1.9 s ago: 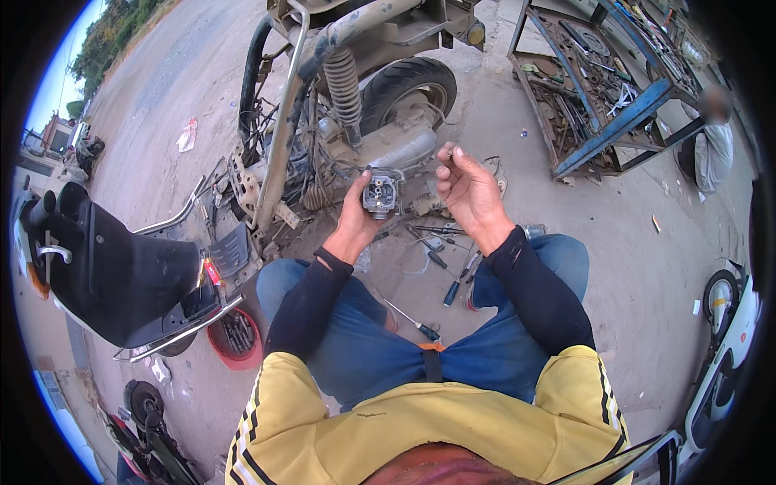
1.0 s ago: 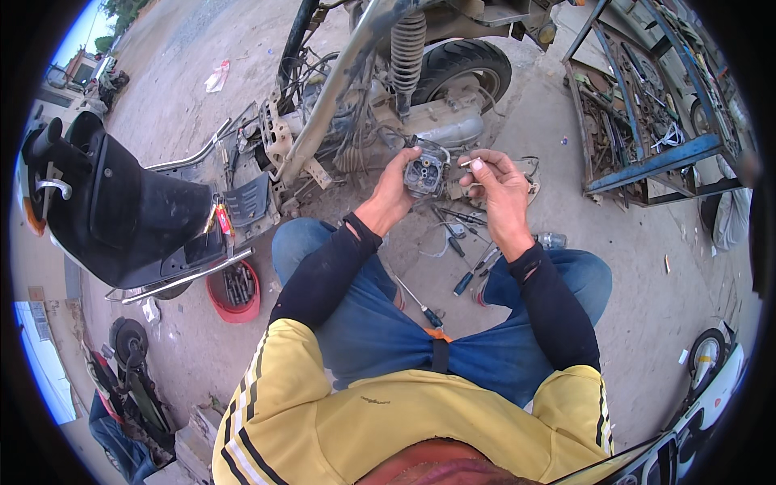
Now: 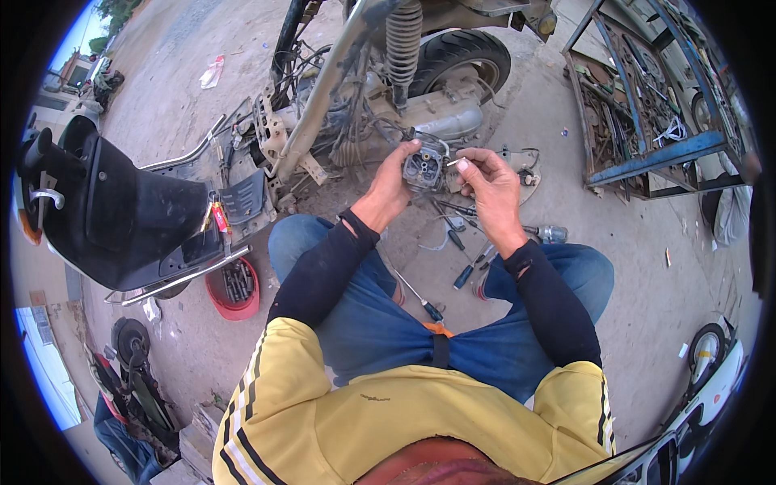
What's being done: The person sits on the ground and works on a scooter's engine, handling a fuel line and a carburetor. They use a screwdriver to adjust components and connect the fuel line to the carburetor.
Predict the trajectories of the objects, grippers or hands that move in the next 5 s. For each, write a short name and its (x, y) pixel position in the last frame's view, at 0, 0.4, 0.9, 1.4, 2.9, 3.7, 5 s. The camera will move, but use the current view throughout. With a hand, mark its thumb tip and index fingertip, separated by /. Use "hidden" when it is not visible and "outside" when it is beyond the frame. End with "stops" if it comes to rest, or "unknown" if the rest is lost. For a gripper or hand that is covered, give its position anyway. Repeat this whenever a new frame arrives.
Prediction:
thin brass carburetor jet: (453, 162) (442, 163) (434, 164) (429, 165) hidden hidden hidden
left hand: (416, 141)/(427, 145) (416, 141)/(425, 146) (415, 143)/(423, 148) (414, 142)/(423, 148) (416, 141)/(428, 150) (414, 139)/(427, 144) (400, 140)/(423, 146)
right hand: (460, 163)/(458, 155) (447, 169)/(447, 157) (443, 169)/(443, 158) (439, 170)/(439, 160) (409, 209)/(408, 199) (409, 216)/(405, 204) (402, 229)/(402, 216)

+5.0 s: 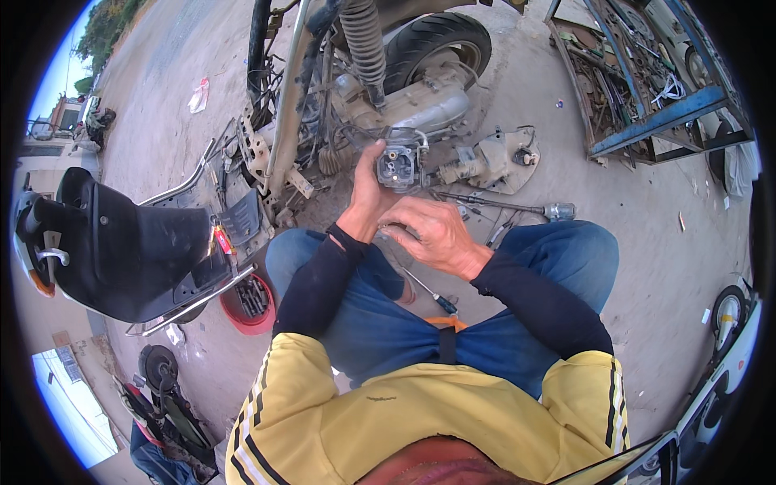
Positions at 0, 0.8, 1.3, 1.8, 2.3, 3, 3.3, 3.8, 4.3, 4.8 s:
metal carburetor: (399, 166) (393, 171) (400, 154) (389, 155) (388, 153) (408, 151) (413, 148) stops
thin brass carburetor jet: hidden hidden hidden hidden hidden (414, 165) (417, 153) (416, 150) (423, 146) (432, 143)
left hand: (380, 141)/(405, 143) (376, 146)/(398, 144) (383, 151)/(383, 148) (372, 161)/(381, 124) (372, 163)/(375, 122) (386, 139)/(397, 137) (390, 129)/(406, 129) stops
right hand: (392, 234)/(389, 221) (394, 241)/(392, 231) (413, 206)/(412, 196) (417, 214)/(405, 202) (421, 210)/(405, 196) (424, 170)/(426, 159) (427, 160)/(430, 149) (425, 157)/(428, 146) (433, 153)/(437, 143) (439, 150)/(443, 142)

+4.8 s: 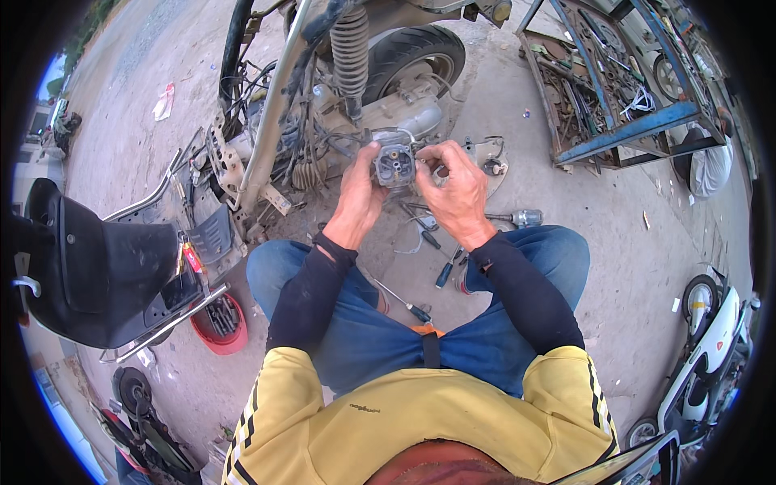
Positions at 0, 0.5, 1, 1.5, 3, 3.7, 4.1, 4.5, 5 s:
thin brass carburetor jet: (415, 159) (403, 165) (396, 164) hidden hidden hidden hidden hidden hidden
right hand: (422, 166)/(426, 158) (414, 172)/(416, 162) (408, 170)/(410, 161) (404, 176)/(409, 162) (408, 178)/(413, 158) (408, 178)/(412, 160) (449, 145)/(451, 142) (464, 187)/(467, 185) (440, 256)/(445, 250)

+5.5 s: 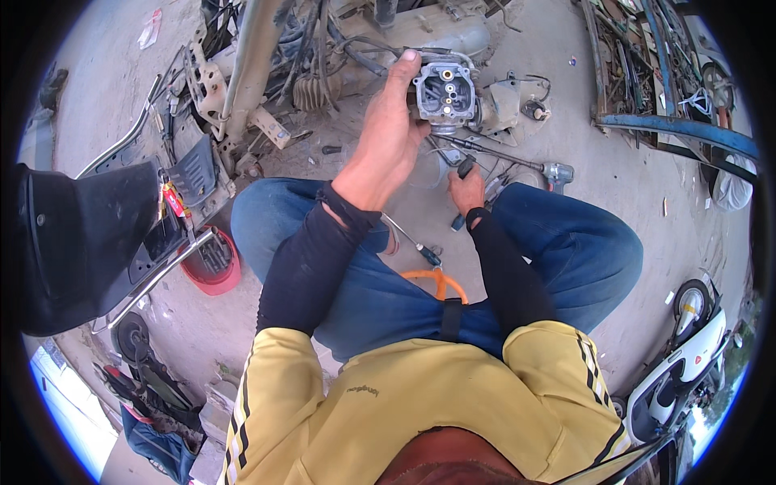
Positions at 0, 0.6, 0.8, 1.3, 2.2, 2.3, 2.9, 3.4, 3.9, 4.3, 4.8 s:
metal carburetor: (445, 92) (429, 80) (426, 79) (441, 94) (443, 94) (442, 95) (439, 97) (437, 96) (460, 89) (472, 71) (487, 78)
dark-handled screwdriver: (466, 167) (440, 215) (459, 233) (539, 293) (537, 242) (523, 237) (552, 283) (496, 222) hidden hidden hidden
left hand: (407, 54)/(433, 64) (386, 53)/(438, 53) (387, 53)/(438, 54) (408, 59)/(436, 63) (414, 59)/(437, 66) (414, 59)/(438, 65) (413, 62)/(435, 68) (410, 65)/(431, 67) (433, 62)/(443, 76) (451, 60)/(437, 76) (466, 58)/(446, 78)
right hand: (455, 175)/(462, 172) (458, 160)/(451, 161) (471, 171)/(465, 172) (538, 188)/(536, 181) (482, 118)/(495, 116) (479, 117)/(491, 114) (480, 124)/(494, 121) (462, 172)/(475, 162) (447, 221)/(443, 212) (208, 210)/(199, 211) (209, 181)/(207, 185)

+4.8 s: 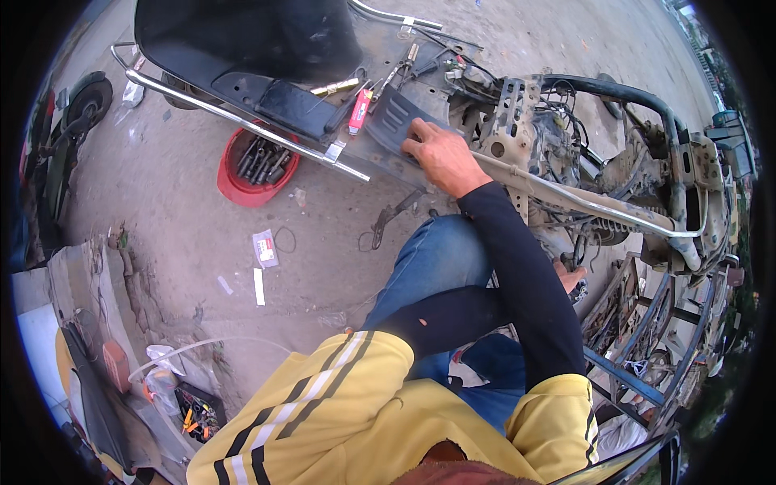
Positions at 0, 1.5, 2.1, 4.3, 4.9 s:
left hand: (585, 276)/(554, 265) (579, 261)/(566, 264) stops
right hand: (421, 154)/(412, 151) (589, 295)/(594, 290) (582, 301)/(587, 298) (577, 296)/(583, 298) (581, 293)/(584, 299)

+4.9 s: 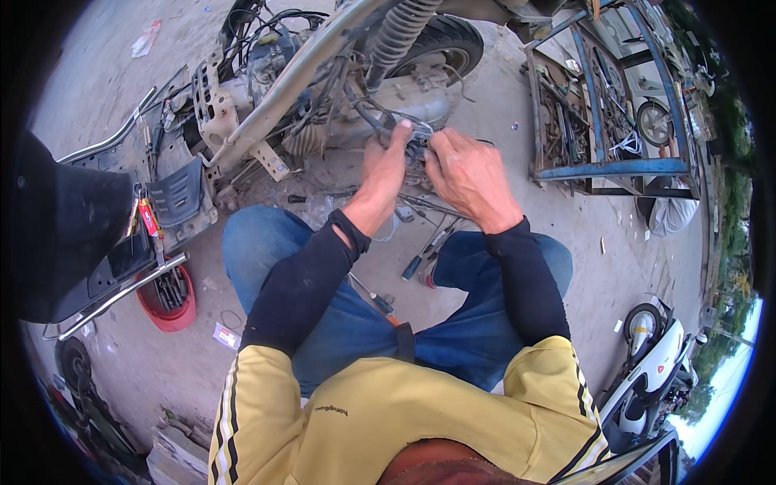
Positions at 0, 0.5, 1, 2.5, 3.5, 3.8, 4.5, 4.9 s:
metal carburetor: (417, 148) (413, 146) (409, 145) (389, 166) (409, 154) (412, 155) (399, 159) (399, 159)
pliers with white-taped handles: (438, 240) (438, 240) (438, 240) (444, 234) (388, 235) (383, 261) (444, 255) (441, 245)
left hand: (406, 122)/(402, 133) (404, 123)/(402, 135) (402, 120)/(406, 133) (374, 129)/(388, 138) (391, 122)/(407, 129) (392, 122)/(409, 131) (381, 122)/(402, 133) (383, 123)/(406, 140)
right hand: (426, 151)/(441, 152) (426, 154)/(439, 154) (426, 150)/(439, 153) (432, 238)/(432, 243) (384, 243)/(384, 244) (372, 264)/(372, 268) (449, 268)/(434, 277) (460, 271)/(439, 285)

